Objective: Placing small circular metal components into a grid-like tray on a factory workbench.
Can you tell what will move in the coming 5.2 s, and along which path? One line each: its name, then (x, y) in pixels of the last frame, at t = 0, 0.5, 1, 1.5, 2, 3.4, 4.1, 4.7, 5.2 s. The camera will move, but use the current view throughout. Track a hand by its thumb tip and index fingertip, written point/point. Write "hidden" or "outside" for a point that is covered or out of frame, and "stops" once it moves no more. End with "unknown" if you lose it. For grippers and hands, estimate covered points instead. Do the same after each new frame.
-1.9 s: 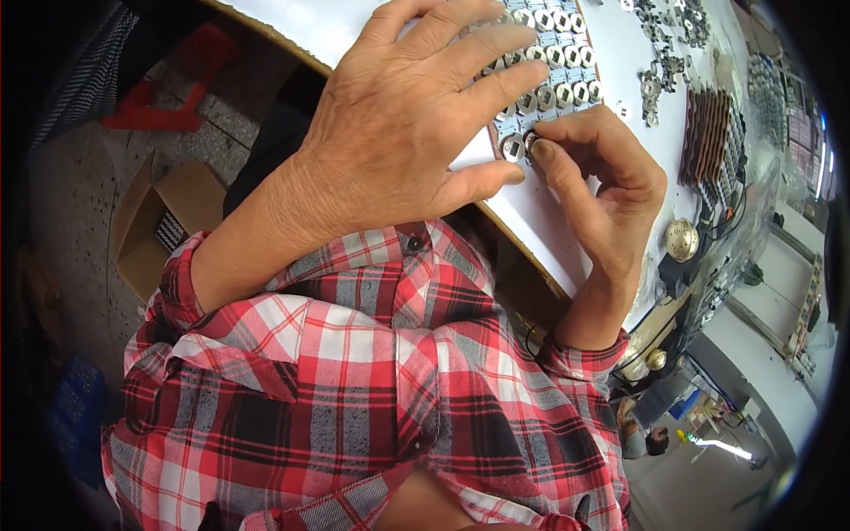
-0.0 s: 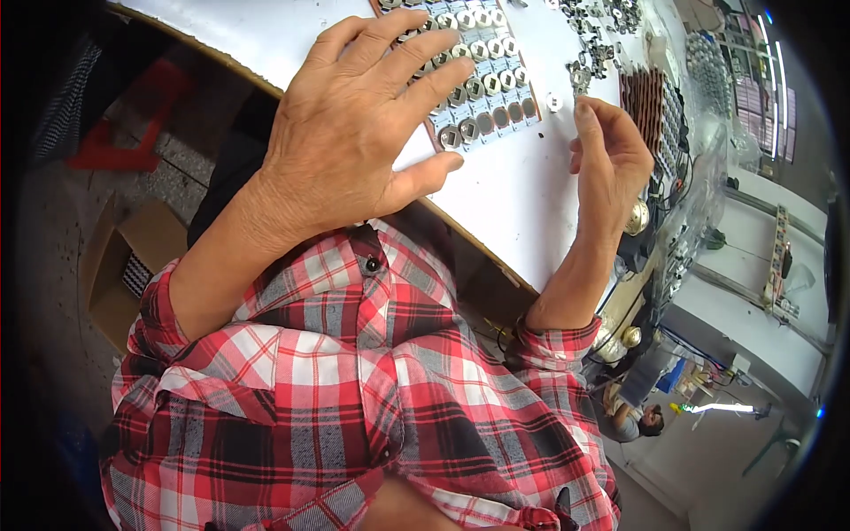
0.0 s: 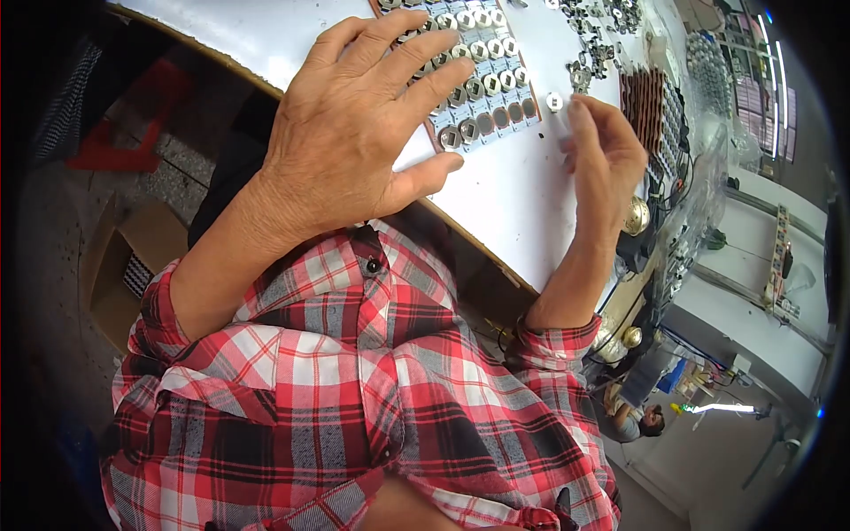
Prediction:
light-blue grid tray panel with copper edges: (458, 60) (458, 60) (458, 60) (458, 60) (460, 64) (439, 60) stops
small round metal component: (554, 102) (525, 120) (491, 123) (487, 122) (491, 126) (481, 129) stops
left hand: (470, 104)/(479, 57) (460, 105)/(476, 48) (444, 149)/(455, 56) unknown
right hand: (569, 107)/(570, 105) (527, 127)/(530, 122) (508, 127)/(501, 119) (497, 126)/(495, 105) (495, 126)/(500, 109) (595, 113)/(593, 98) (539, 131)/(544, 125) (536, 117)/(548, 122) (552, 135)/(557, 132)

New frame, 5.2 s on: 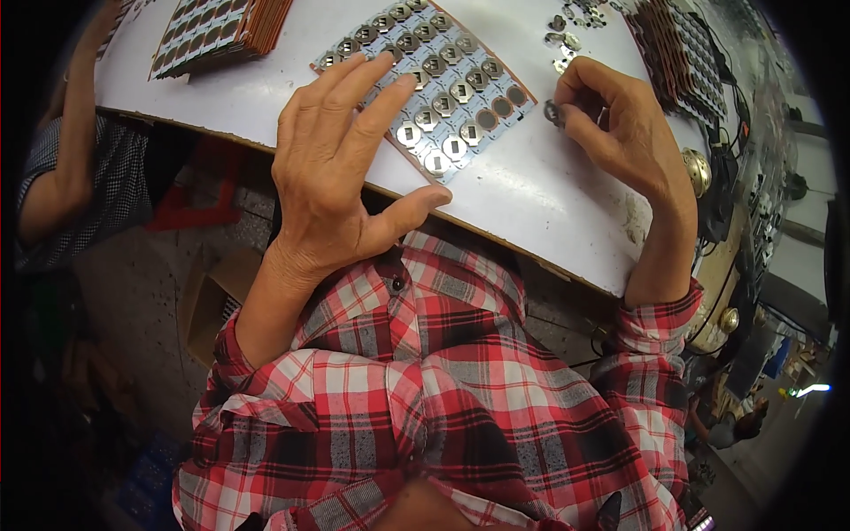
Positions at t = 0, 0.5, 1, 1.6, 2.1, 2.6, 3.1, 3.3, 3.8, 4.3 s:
small round metal component: (554, 113) (554, 117) (494, 102) (498, 115) (484, 121) (483, 124) (481, 117) stops
small round metal component: hidden hidden hidden hidden hidden hidden (566, 72) (552, 72) (553, 79) (553, 101)
left hand: (442, 186)/(415, 86) (437, 143)/(436, 75) (493, 127)/(496, 88) (454, 116)/(450, 44) (458, 114)/(452, 44) (476, 115)/(468, 39) (489, 124)/(481, 48) (494, 127)/(490, 50) (500, 125)/(500, 54) (500, 134)/(499, 69)
right hand: (570, 108)/(576, 104) (554, 113)/(565, 108) (519, 123)/(517, 107) (514, 116)/(506, 101) (513, 126)/(507, 112) (510, 130)/(501, 124) (579, 77)/(572, 59) (555, 71)/(558, 61) (569, 72)/(570, 67) (563, 101)/(561, 90)

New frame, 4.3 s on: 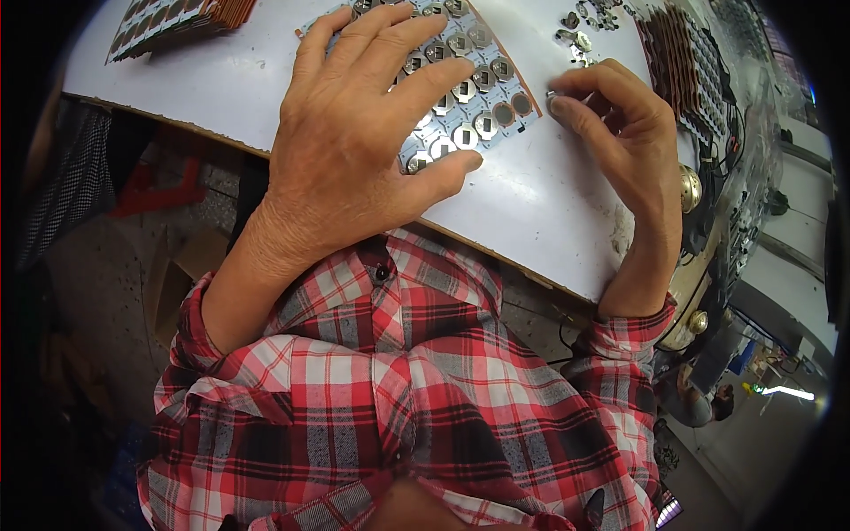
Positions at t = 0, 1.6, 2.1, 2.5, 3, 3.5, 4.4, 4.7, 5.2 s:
small round metal component: (552, 100) (510, 131) (509, 133) (509, 134) (506, 117) (512, 120) (506, 110) stops
right hand: (563, 101)/(561, 89) (518, 132)/(520, 100) (508, 151)/(502, 118) (525, 135)/(513, 113) (526, 116)/(525, 97) (517, 131)/(525, 108) (511, 112)/(512, 102) stops

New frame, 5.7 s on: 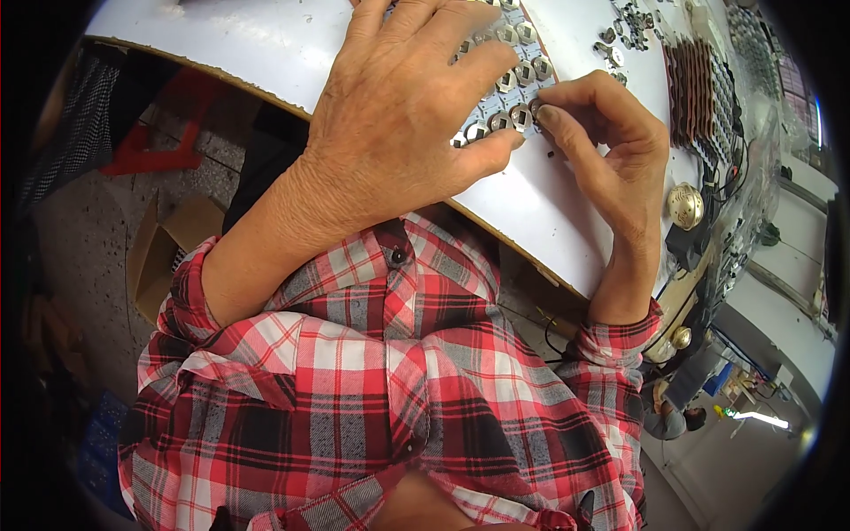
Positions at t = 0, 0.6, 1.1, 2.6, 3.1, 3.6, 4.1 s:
small round metal component: (619, 78) (621, 84) (622, 87) (602, 88) (576, 117) (581, 106) (566, 120)
left hand: (499, 77)/(509, 21) (523, 92)/(538, 40) (496, 115)/(523, 56) (477, 96)/(498, 46) (532, 129)/(549, 113) (552, 112)/(554, 104) (553, 110)/(544, 123)
right hand: (546, 110)/(545, 96) (560, 103)/(562, 91) (621, 97)/(622, 93) (611, 80)/(608, 77) (593, 101)/(585, 110) (602, 102)/(578, 92) (576, 123)/(565, 85)

